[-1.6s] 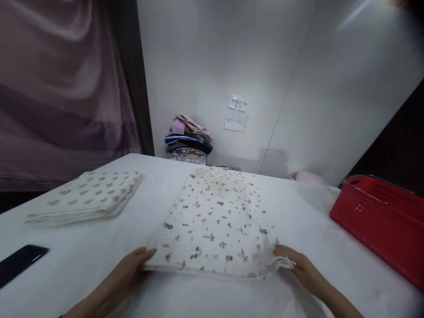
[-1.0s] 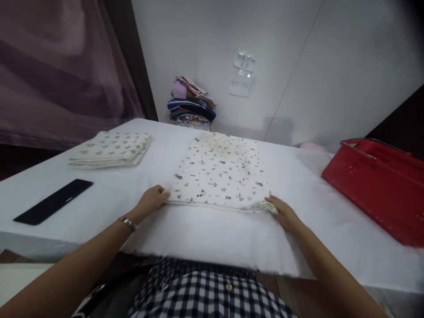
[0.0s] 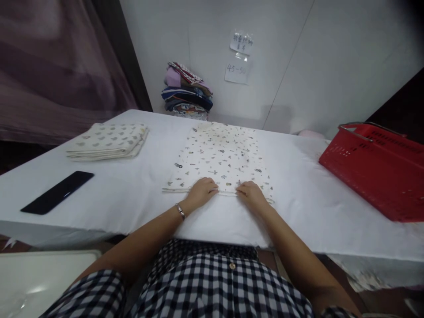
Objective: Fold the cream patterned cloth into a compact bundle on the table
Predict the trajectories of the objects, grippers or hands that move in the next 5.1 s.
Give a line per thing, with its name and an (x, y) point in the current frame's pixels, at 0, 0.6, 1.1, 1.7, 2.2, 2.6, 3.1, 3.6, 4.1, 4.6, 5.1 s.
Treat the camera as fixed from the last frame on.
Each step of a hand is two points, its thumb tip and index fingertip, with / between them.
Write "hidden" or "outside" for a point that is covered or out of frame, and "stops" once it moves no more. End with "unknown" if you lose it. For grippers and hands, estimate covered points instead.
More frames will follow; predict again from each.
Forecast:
left hand: (218, 190)/(218, 192) (219, 187)/(218, 192) (219, 191)/(218, 194) (219, 196)/(218, 196) (219, 191)/(217, 193) (222, 190)/(220, 191) (220, 189)/(219, 190) (220, 193)/(221, 196) (223, 196)/(224, 198) (222, 198)/(223, 202) (222, 196)/(224, 198)
right hand: (237, 193)/(235, 192) (236, 193)/(234, 192) (239, 192)/(236, 194) (236, 199)/(236, 197) (237, 194)/(237, 195) (236, 194)/(236, 195) (244, 193)/(240, 188) (246, 192)/(242, 194) (244, 194)/(240, 189) (244, 196)/(239, 190) (232, 197)/(226, 191)

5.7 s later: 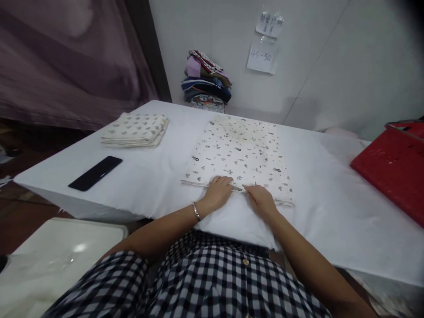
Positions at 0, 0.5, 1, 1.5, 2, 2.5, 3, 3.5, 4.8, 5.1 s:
left hand: (231, 191)/(231, 191) (206, 190)/(207, 193) (207, 190)/(210, 190) (202, 189)/(208, 185) (179, 185)/(186, 183) (220, 195)/(228, 189) (226, 190)/(230, 188) stops
right hand: (250, 193)/(243, 188) (247, 195)/(241, 189) (243, 198)/(239, 192) (230, 193)/(226, 188) (229, 193)/(225, 189) (228, 191)/(226, 188) (275, 199)/(269, 191) (298, 202)/(293, 206) (289, 194)/(300, 201) (287, 198)/(298, 204)

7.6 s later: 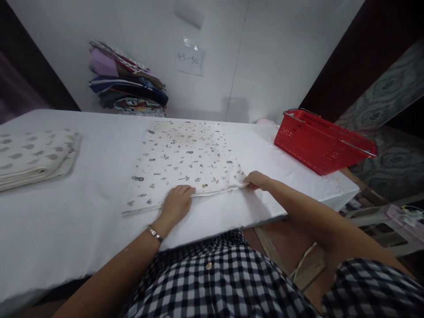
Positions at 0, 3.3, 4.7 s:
left hand: (188, 197)/(195, 192) (163, 163)/(157, 155) (149, 127)/(144, 123)

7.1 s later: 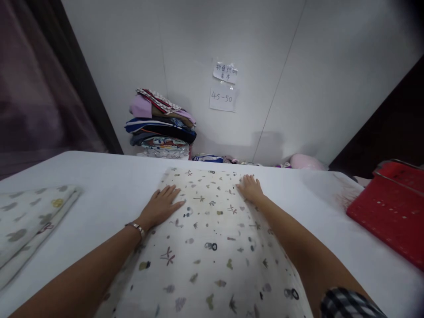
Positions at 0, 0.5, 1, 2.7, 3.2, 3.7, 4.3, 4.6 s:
cream patterned cloth: (207, 233) (208, 232) (212, 256) (207, 266) (211, 269) (212, 284) (214, 288) (217, 284)
left hand: (182, 202)/(180, 189) (182, 202)/(180, 190) (175, 232)/(175, 210) unknown
right hand: (237, 184)/(243, 177) (232, 199)/(237, 189) (249, 240)/(251, 217) outside/(318, 306) outside outside outside outside

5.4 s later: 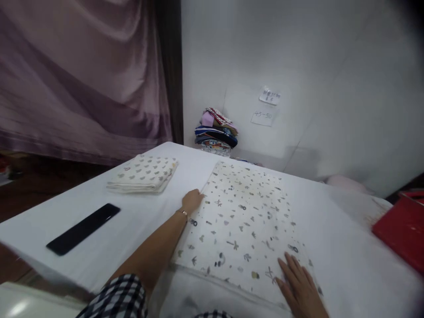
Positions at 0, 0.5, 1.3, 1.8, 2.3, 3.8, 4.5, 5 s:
left hand: (203, 192)/(198, 198) (213, 203)/(210, 193) (203, 207)/(209, 202) unknown
right hand: (281, 284)/(274, 265) (285, 269)/(282, 252) (292, 219)/(292, 220) (292, 220)/(287, 219) (295, 219)/(293, 220) (293, 219)/(292, 222) stops

